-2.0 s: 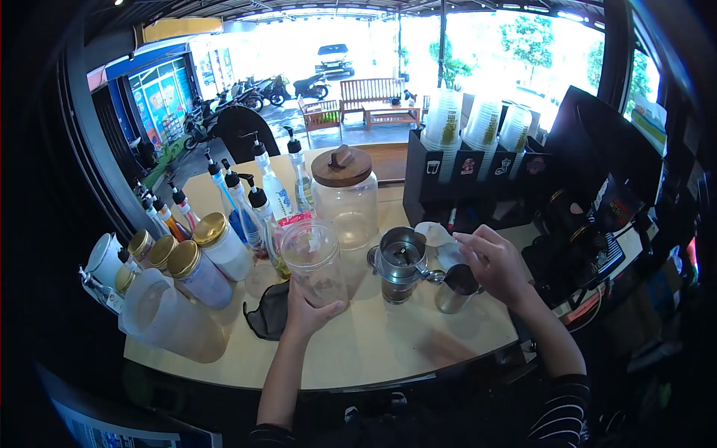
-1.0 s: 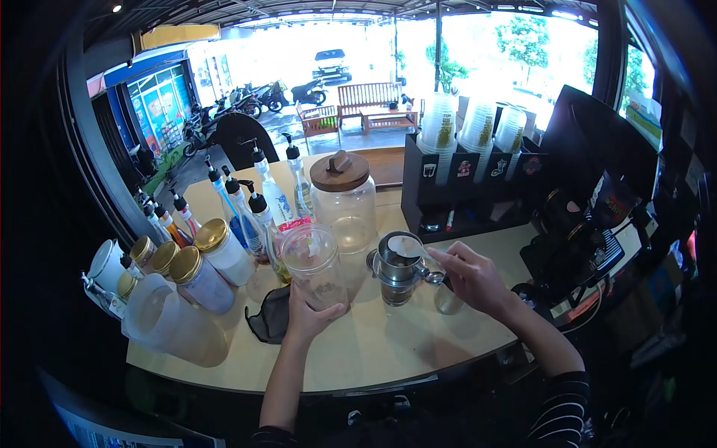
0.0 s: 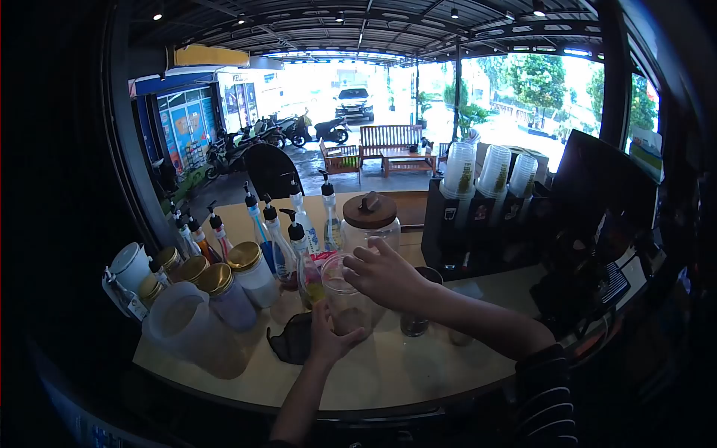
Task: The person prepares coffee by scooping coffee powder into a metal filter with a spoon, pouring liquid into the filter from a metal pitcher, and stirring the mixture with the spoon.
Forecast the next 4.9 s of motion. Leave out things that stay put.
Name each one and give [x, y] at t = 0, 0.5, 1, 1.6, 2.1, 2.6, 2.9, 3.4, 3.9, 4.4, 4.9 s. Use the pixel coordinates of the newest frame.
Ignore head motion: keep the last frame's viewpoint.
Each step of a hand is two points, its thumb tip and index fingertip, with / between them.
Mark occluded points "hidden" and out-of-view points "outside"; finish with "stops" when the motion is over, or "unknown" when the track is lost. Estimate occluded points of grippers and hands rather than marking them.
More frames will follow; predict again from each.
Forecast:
steel pitcher: [460, 335] [460, 335] [460, 335] [469, 322] [481, 311] [471, 265] [466, 258] [461, 255] [457, 255] [463, 253] [461, 248]
left hand: [364, 332]/[332, 301] [347, 322]/[308, 298] [426, 306]/[402, 278] [425, 305]/[404, 280] [428, 309]/[406, 283] stops
right hand: [362, 284]/[347, 272] [471, 282]/[470, 271] [491, 307]/[486, 306] [487, 314]/[488, 322] [498, 294]/[500, 299] [476, 245]/[488, 250] [465, 239]/[481, 242] [457, 239]/[473, 239] [451, 240]/[469, 238] [456, 238]/[475, 237] [454, 234]/[472, 231]

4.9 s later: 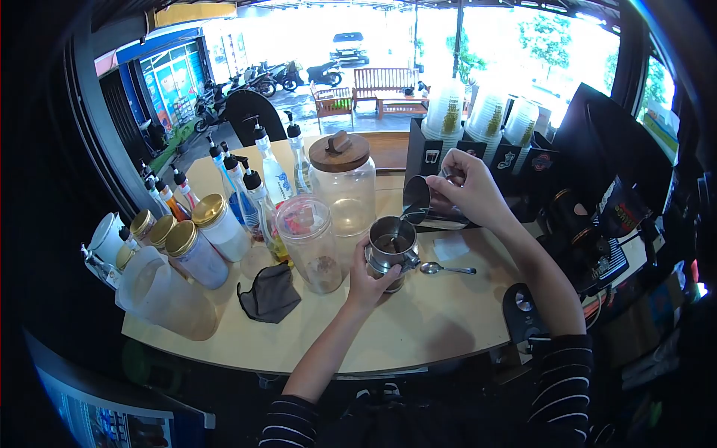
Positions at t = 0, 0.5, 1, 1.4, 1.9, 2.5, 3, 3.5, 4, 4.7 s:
steel pitcher: [430, 200] [450, 216] [456, 289] stops
metal spoon: [443, 269] [443, 269] [443, 269] [443, 269] [449, 265] [407, 238] [404, 241] [406, 238] [404, 238] [401, 234]
right hand: [429, 181]/[451, 179] [462, 186]/[477, 194] [474, 268]/[482, 274] [472, 261]/[471, 268] [462, 271]/[461, 267] [421, 229]/[411, 225] [413, 227]/[411, 226] [413, 228]/[412, 226] [408, 236]/[405, 231] [407, 234]/[403, 230]

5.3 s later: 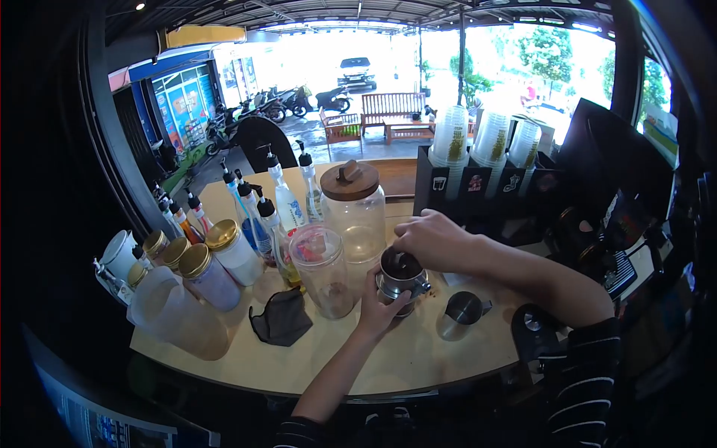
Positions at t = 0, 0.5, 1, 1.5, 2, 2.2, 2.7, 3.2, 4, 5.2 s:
metal spoon: [401, 258] [399, 266] [410, 261] [408, 263] [410, 259] [409, 259] [413, 259] [416, 263] [422, 255] [423, 259]
left hand: [411, 294]/[388, 264] [409, 293]/[385, 262] [416, 293]/[390, 254] [418, 291]/[392, 251] [411, 286]/[392, 239] [415, 284]/[390, 239] [419, 284]/[395, 242] [416, 286]/[397, 239] [420, 281]/[396, 240] [413, 292]/[398, 239]
right hand: [416, 257]/[410, 255] [422, 262]/[415, 263] [423, 269]/[424, 265] [426, 269]/[419, 263] [432, 263]/[422, 260] [430, 271]/[420, 265] [434, 274]/[425, 269] [435, 271]/[426, 270] [442, 265]/[435, 257] [439, 261]/[430, 256]

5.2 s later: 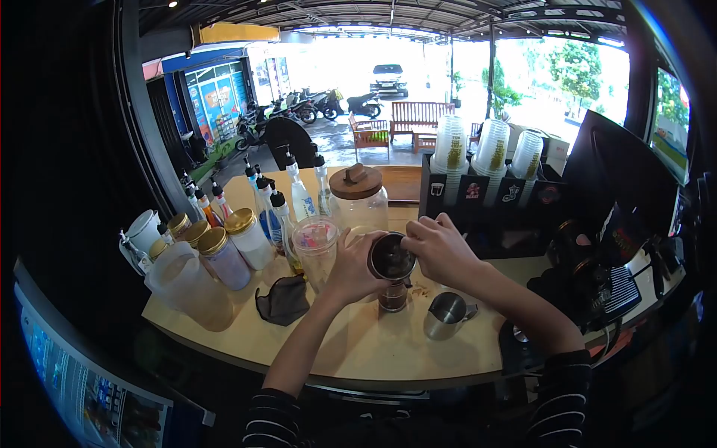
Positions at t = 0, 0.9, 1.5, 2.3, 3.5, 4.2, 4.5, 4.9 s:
left hand: [396, 284]/[385, 234] [411, 280]/[380, 231] [404, 278]/[392, 226] [397, 279]/[390, 230] [396, 276]/[387, 221] [402, 272]/[380, 230] stops

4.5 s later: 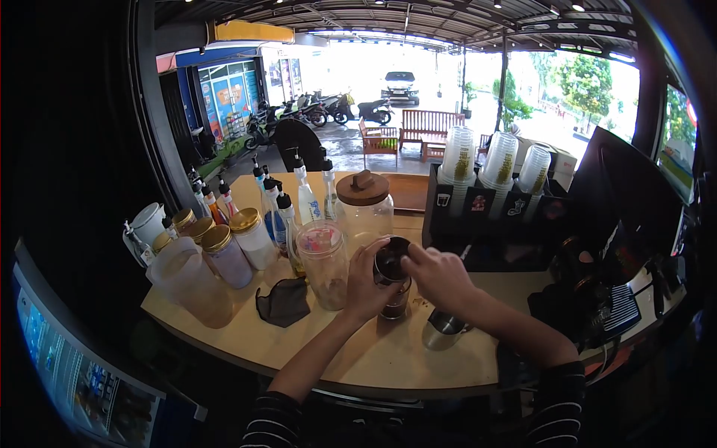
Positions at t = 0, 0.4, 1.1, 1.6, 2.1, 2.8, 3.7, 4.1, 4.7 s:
right hand: [413, 277]/[411, 267] [418, 267]/[415, 257] [424, 263]/[420, 260] [418, 262]/[411, 259] [410, 266]/[406, 261] [417, 262]/[414, 252] [420, 270]/[413, 259] [418, 270]/[406, 263] [415, 257]/[416, 252]

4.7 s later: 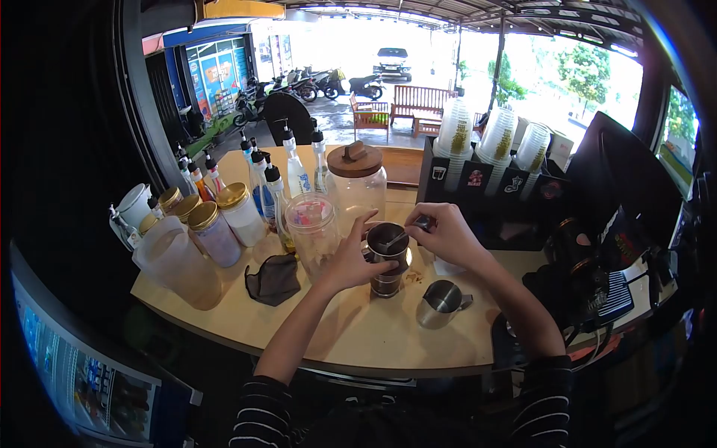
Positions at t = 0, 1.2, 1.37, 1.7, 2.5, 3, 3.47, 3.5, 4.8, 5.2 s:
steel pitcher: [440, 304] [442, 304] [449, 288] [443, 228] [410, 203] [412, 202] [415, 202] [415, 202] [426, 199] [413, 198]
metal spoon: [401, 235] [368, 228] [364, 227] [359, 226] [357, 222] [360, 222] [353, 214] [353, 214] [364, 225] [367, 224]
left hand: [393, 266]/[374, 210] [363, 224]/[363, 224] [354, 222]/[355, 220] [348, 221]/[350, 220] [344, 219]/[346, 216] [348, 220]/[350, 215] [342, 212]/[344, 207] [342, 211]/[344, 207] [352, 221]/[354, 217] [358, 222]/[360, 216]
right hand: [411, 231]/[412, 226] [463, 299]/[461, 305] [472, 276]/[470, 283] [461, 216]/[469, 220] [417, 192]/[431, 187] [417, 192]/[431, 186] [420, 188]/[434, 185] [420, 188]/[434, 184] [433, 185]/[446, 180] [420, 183]/[433, 178]

